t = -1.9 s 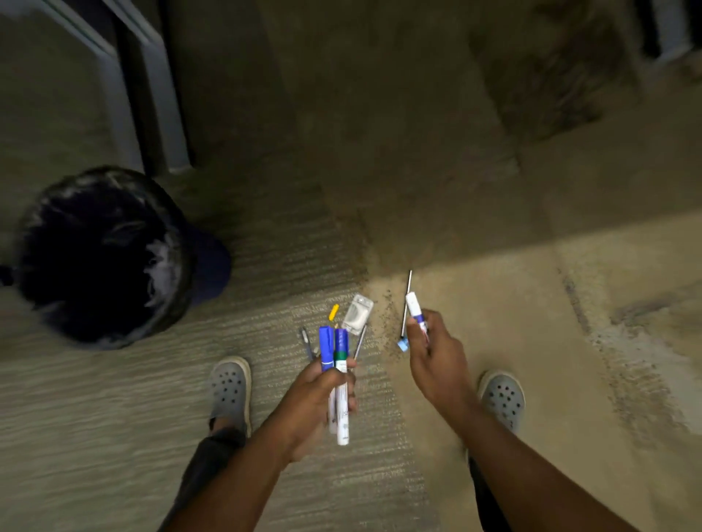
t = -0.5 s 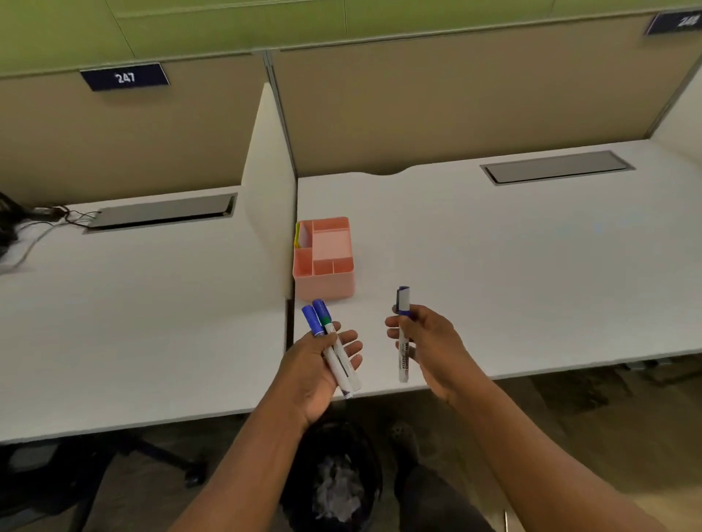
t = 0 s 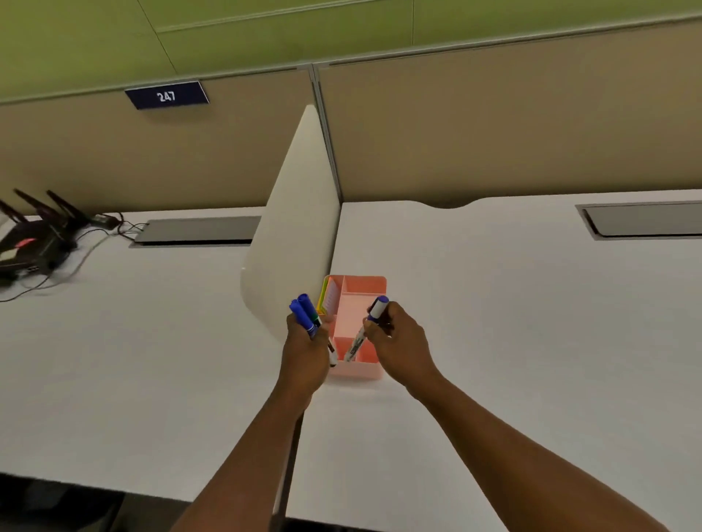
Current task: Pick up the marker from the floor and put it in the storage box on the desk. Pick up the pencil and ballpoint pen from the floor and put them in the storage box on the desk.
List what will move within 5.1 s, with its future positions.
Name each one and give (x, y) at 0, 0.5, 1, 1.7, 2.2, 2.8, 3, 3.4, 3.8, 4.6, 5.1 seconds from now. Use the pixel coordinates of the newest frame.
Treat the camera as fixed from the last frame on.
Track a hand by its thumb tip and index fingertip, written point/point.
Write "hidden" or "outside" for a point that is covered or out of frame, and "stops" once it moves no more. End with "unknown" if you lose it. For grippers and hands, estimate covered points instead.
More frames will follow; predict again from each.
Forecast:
white marker with blue band: (366, 327) (327, 317) (325, 320) (329, 328) stops
left hand: (325, 319)/(315, 310) (316, 322)/(311, 323) (322, 331)/(303, 318) (315, 358)/(316, 344) (310, 499)/(318, 468) outside outside outside outside outside outside
right hand: (367, 321)/(369, 310) (327, 310)/(327, 310) (325, 322)/(329, 316) (341, 351)/(343, 345) (340, 488)/(349, 462) outside outside outside outside outside outside

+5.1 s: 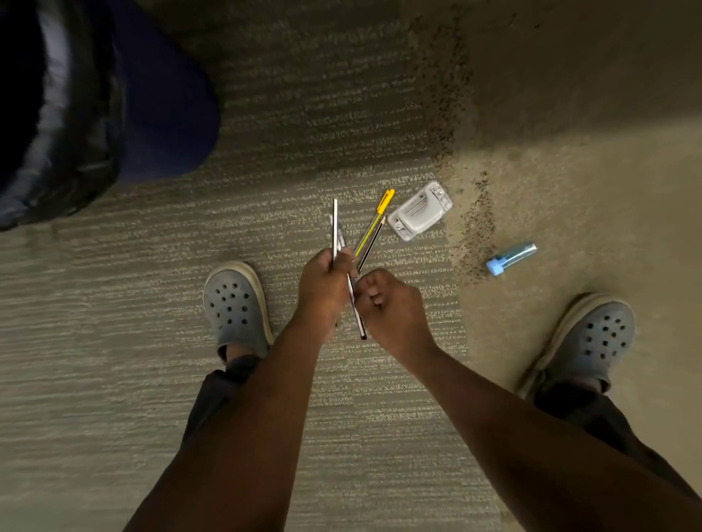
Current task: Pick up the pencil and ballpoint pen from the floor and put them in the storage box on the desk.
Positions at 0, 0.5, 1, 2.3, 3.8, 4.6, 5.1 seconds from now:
long striped pencil: (335, 258) (298, 268) (296, 267) (277, 260) hidden hidden hidden
long striped pencil: (350, 285) (301, 285) (297, 284) (284, 278) hidden hidden hidden
short dark pencil: (371, 243) (371, 243) (370, 269) (292, 293) hidden hidden hidden
yellow ballpoint pen: (374, 223) (374, 223) (374, 223) (351, 271) hidden hidden hidden
gray pen: (341, 240) (341, 240) (341, 240) (349, 264) hidden hidden hidden
left hand: (348, 250)/(358, 258) (305, 247)/(310, 251) (303, 251)/(307, 254) (288, 245)/(302, 251) unknown
right hand: (362, 293)/(360, 291) (369, 238)/(373, 245) (367, 268)/(373, 270) (343, 267)/(352, 266) unknown

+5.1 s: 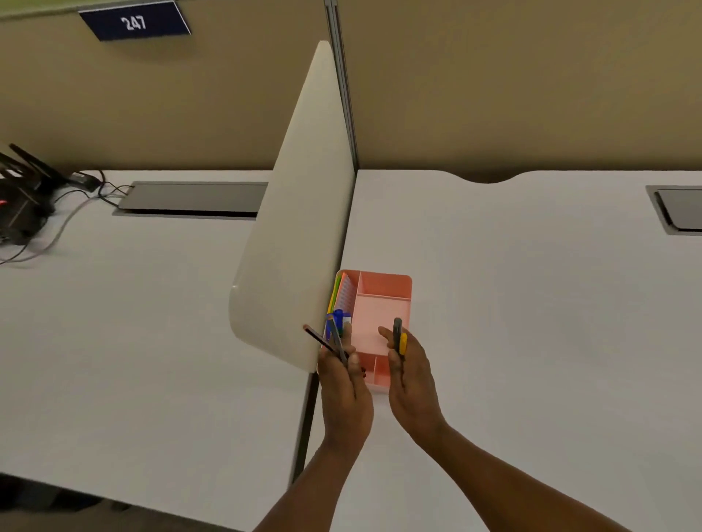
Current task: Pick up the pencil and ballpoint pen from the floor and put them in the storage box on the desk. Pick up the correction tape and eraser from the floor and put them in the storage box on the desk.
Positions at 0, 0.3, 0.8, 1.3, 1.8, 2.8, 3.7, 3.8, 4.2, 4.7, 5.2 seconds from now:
long striped pencil: (339, 343) (341, 339) (344, 372) (336, 366) stops
long striped pencil: (341, 343) (343, 339) (345, 373) stops
yellow ballpoint pen: (403, 351) (396, 355) (384, 363) (386, 371) stops
gray pen: (397, 341) (387, 348) (379, 358) (375, 363) stops
left hand: (354, 356)/(347, 341) (355, 352)/(343, 328) (358, 366)/(322, 343) (344, 341)/(338, 341) (334, 412)/(316, 398) outside outside outside outside outside outside
right hand: (390, 353)/(388, 331) (389, 358)/(392, 333) (377, 368)/(394, 332) (382, 394)/(417, 350) (376, 461)/(404, 408) outside outside outside outside outside outside

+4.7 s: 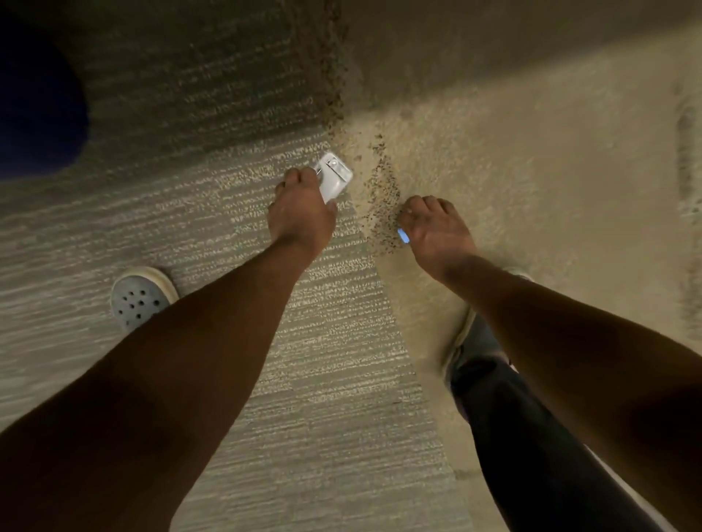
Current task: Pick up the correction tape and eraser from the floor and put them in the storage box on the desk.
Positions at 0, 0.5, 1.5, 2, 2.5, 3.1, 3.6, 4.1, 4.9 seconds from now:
white plastic hole punch: (327, 180) (295, 268) hidden hidden hidden hidden hidden hidden hidden
small blue capped tube: (407, 234) (399, 266) hidden hidden hidden hidden hidden hidden hidden
left hand: (331, 200)/(310, 176) (298, 263)/(271, 275) unknown
right hand: (412, 227)/(404, 216) (388, 277)/(396, 251) unknown

